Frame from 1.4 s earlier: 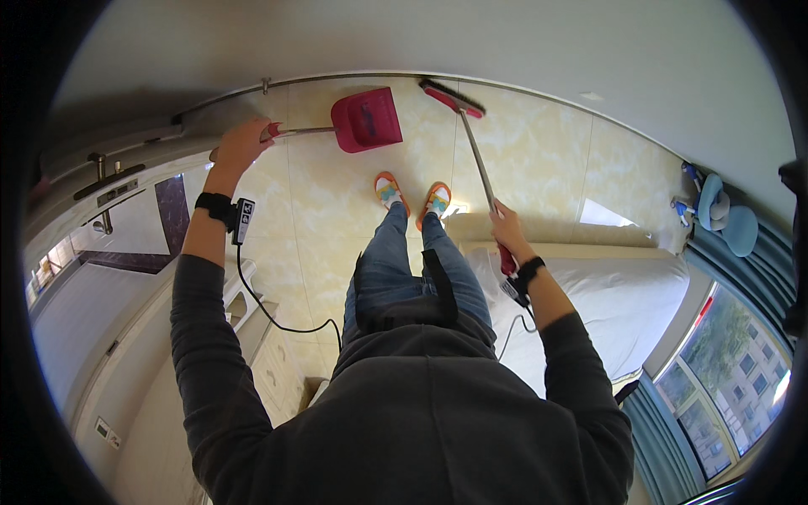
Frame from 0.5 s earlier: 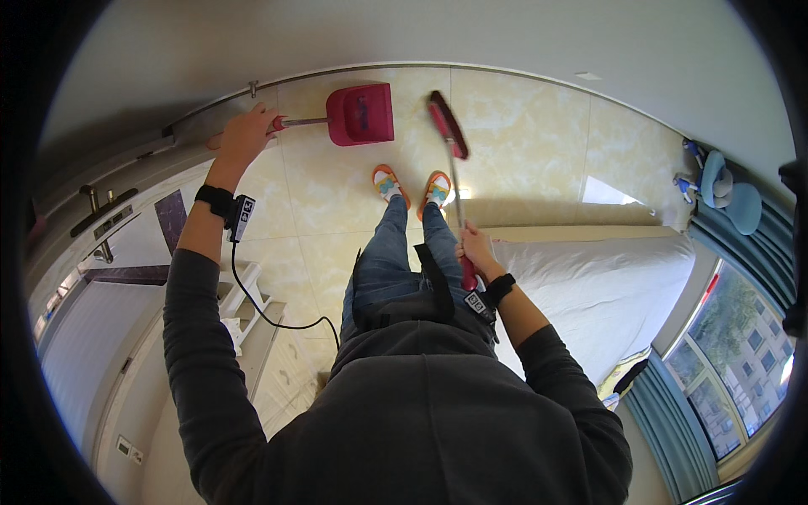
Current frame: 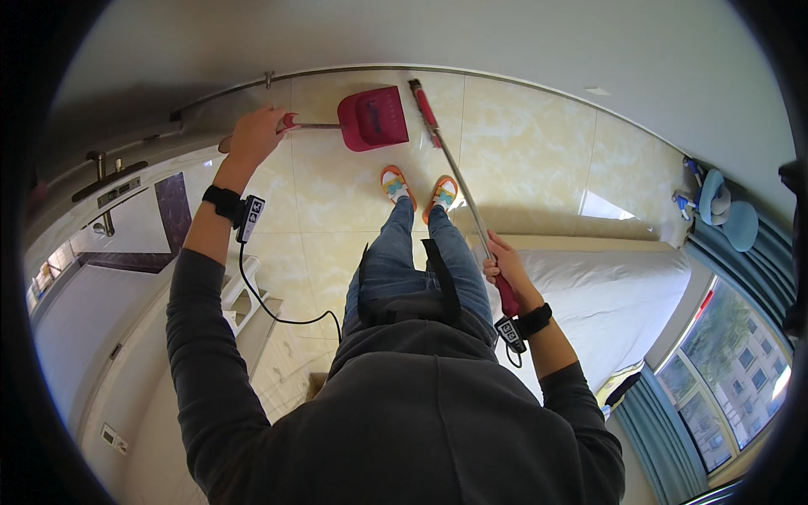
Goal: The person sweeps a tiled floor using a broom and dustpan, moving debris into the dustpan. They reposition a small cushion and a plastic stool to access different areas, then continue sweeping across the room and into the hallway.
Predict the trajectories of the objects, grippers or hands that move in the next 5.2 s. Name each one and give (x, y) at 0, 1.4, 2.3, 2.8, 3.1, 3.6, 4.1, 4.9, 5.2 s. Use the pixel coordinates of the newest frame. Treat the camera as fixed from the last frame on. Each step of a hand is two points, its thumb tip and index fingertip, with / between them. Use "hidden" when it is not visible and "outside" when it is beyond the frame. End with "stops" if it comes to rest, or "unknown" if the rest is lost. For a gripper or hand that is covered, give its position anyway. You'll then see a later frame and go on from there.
red broom with metal handle: (447, 154) (510, 178) (408, 196) (388, 248) (427, 238) (324, 282) (398, 318) (277, 246) (243, 265)
red long-handled dustpan: (369, 120) (357, 148) (335, 148) (337, 158) (339, 164) (335, 174) (307, 200) (187, 202) (169, 213)
left hand: (283, 129)/(282, 116) (261, 174)/(255, 162) (243, 167)/(242, 155) (239, 170)/(238, 156) (241, 179)/(240, 166) (247, 174)/(253, 156) (179, 218)/(178, 205) (113, 261)/(109, 256) (108, 269)/(104, 264)
right hand: (491, 241)/(489, 229) (490, 226)/(490, 222) (373, 250)/(383, 242) (369, 317)/(376, 305) (390, 266)/(395, 260) (292, 327)/(300, 317) (369, 319)/(368, 317) (252, 300)/(263, 294) (239, 315)/(249, 307)

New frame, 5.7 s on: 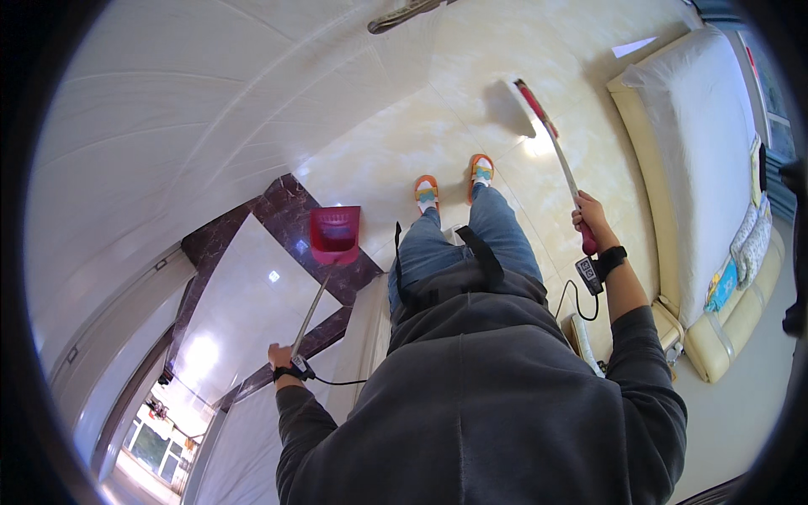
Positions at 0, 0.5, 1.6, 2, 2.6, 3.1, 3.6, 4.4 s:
red broom with metal handle: (558, 151) (564, 107) (382, 83) (348, 88) (519, 49) (534, 50) (529, 144) (549, 186)
white door with brass handle: (227, 107) (254, 43) (328, 276) (313, 266) (308, 266) (257, 127) (203, 92) (243, 64)
left hand: (287, 343)/(275, 340) (402, 32)/(376, 12) (497, 305)/(479, 305) (508, 331)/(492, 331) (481, 282)/(462, 273) (463, 56)/(440, 56) outside outside
right hand: (575, 197)/(576, 189) (584, 165)/(584, 157) (460, 65)/(445, 65) (400, 51)/(390, 60) (605, 70)/(593, 65) (604, 112)/(595, 100) (543, 226)/(544, 215) (514, 237)/(521, 228)

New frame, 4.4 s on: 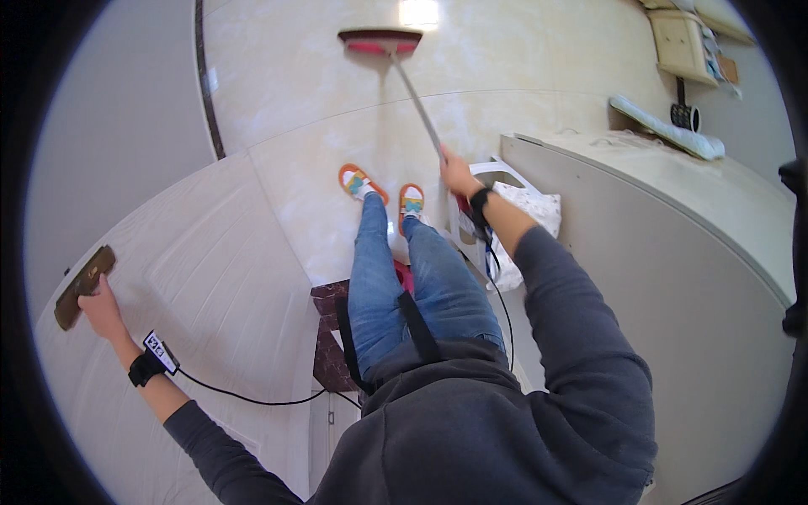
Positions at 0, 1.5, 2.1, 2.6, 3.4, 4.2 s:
red broom with metal handle: (408, 86) (405, 177) (387, 159) (343, 186) (369, 275) (459, 301)
white door with brass handle: (189, 316) (169, 296) stops
white plastic stool with blue top: (486, 208) (486, 208) (497, 192) (487, 203) (474, 217) (480, 207)
small white patterned cushion: (528, 227) (528, 227) (525, 231) (522, 242) (516, 257) (522, 243)
left hand: (100, 274)/(92, 294) (347, 268)/(335, 275) (305, 269)/(292, 281) (289, 321)/(282, 340) (332, 401)/(328, 411) (405, 341)/(396, 339)
right hand: (442, 161)/(440, 144) (509, 274)/(504, 277) (528, 275)/(514, 268) unknown

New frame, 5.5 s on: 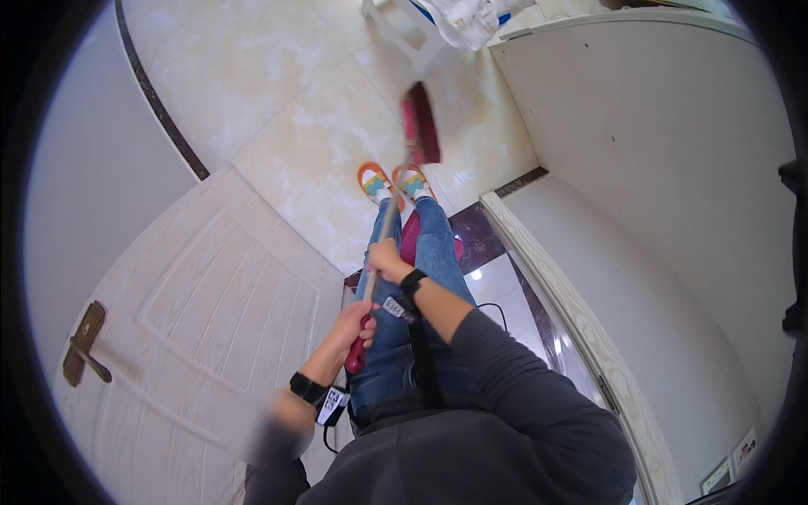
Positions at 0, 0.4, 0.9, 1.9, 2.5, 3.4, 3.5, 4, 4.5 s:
red broom with metal handle: (394, 202) (323, 208) (321, 154) (313, 130) (343, 204) (318, 161) (343, 188) (412, 299) (338, 280)
red long-handled dustpan: (412, 237) (412, 237) (412, 237) (412, 237) (413, 288) (341, 306) (342, 306) (361, 320) (367, 328)
left hand: (380, 297)/(387, 304) (330, 328)/(344, 332) (327, 316)/(333, 314) (479, 375)/(465, 387) (477, 405)/(471, 404) (374, 442)/(366, 440) (373, 442)/(364, 439) (369, 445)/(359, 441) (382, 453)/(372, 450)
right hand: (376, 261)/(382, 261) (326, 268)/(329, 269) (361, 188)/(371, 190) (359, 107)/(370, 109) (403, 185)/(406, 182) (397, 196)/(395, 182) (426, 226)/(421, 210) (500, 346)/(497, 332) (405, 296)/(398, 287)

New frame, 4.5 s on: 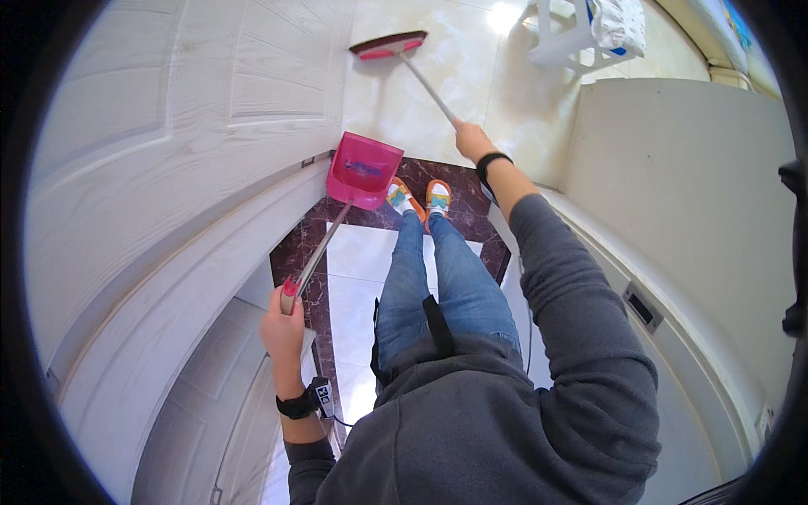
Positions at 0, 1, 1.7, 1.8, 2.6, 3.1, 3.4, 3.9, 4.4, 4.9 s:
red broom with metal handle: (419, 76) (531, 120) (492, 199) (490, 203) (454, 230) (409, 247) (450, 239) (409, 294) (461, 276) (401, 313)
red long-handled dustpan: (362, 172) (382, 164) (358, 185) (356, 186) (355, 187) (350, 194) (352, 194) (358, 200) (356, 230) (359, 241)
left hand: (298, 300)/(286, 285) (303, 255)/(297, 239) (302, 265)/(297, 251) (302, 263)/(296, 248) (294, 258)/(291, 243) (286, 263)/(281, 249) (282, 266)/(278, 253) (284, 268)/(280, 252) (302, 316)/(292, 308) (311, 330)/(305, 316)
right hand: (462, 134)/(457, 127) (524, 175)/(526, 170) (494, 279)/(495, 266) (485, 263)/(484, 254) (464, 308)/(469, 292) (437, 319)/(441, 303) (454, 310)/(460, 296) (426, 348)/(424, 334) (439, 318)/(443, 311) (400, 355)/(404, 343)

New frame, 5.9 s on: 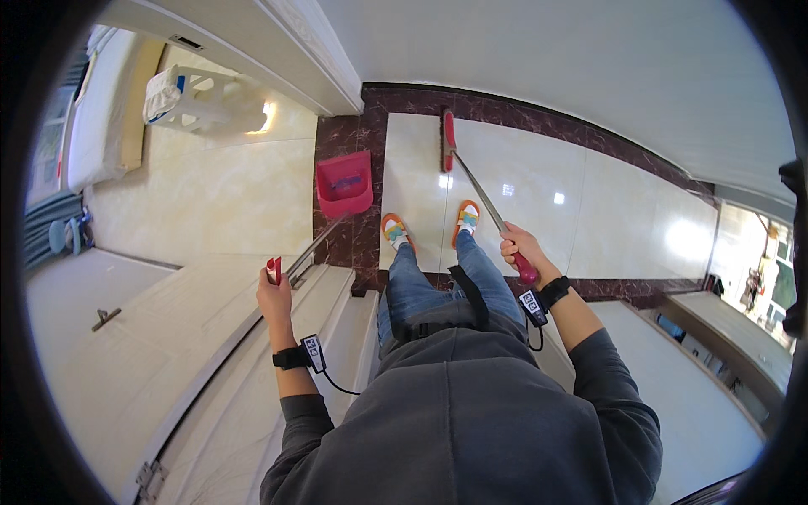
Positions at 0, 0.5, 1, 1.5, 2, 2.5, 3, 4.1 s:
red broom with metal handle: (470, 177) (440, 113) (556, 164) (412, 240) (540, 212) (446, 273) (479, 279) (524, 334)
red long-handled dustpan: (343, 187) (348, 172) (340, 194) (324, 195) (336, 212) (345, 221) (360, 208) (464, 208)
left hand: (283, 276)/(272, 272) (299, 296)/(290, 296) (278, 311)/(271, 309) (253, 319)/(244, 318) (269, 325)/(261, 323) (269, 323)/(259, 321) (276, 325)/(266, 324) (318, 292)/(300, 280)
right hand: (501, 231)/(498, 221) (475, 133)/(479, 134) (587, 197)/(591, 201) (449, 256)/(456, 260) (574, 241)/(577, 246) (493, 305)/(489, 300) (515, 301)/(521, 305) (539, 385)/(538, 373)

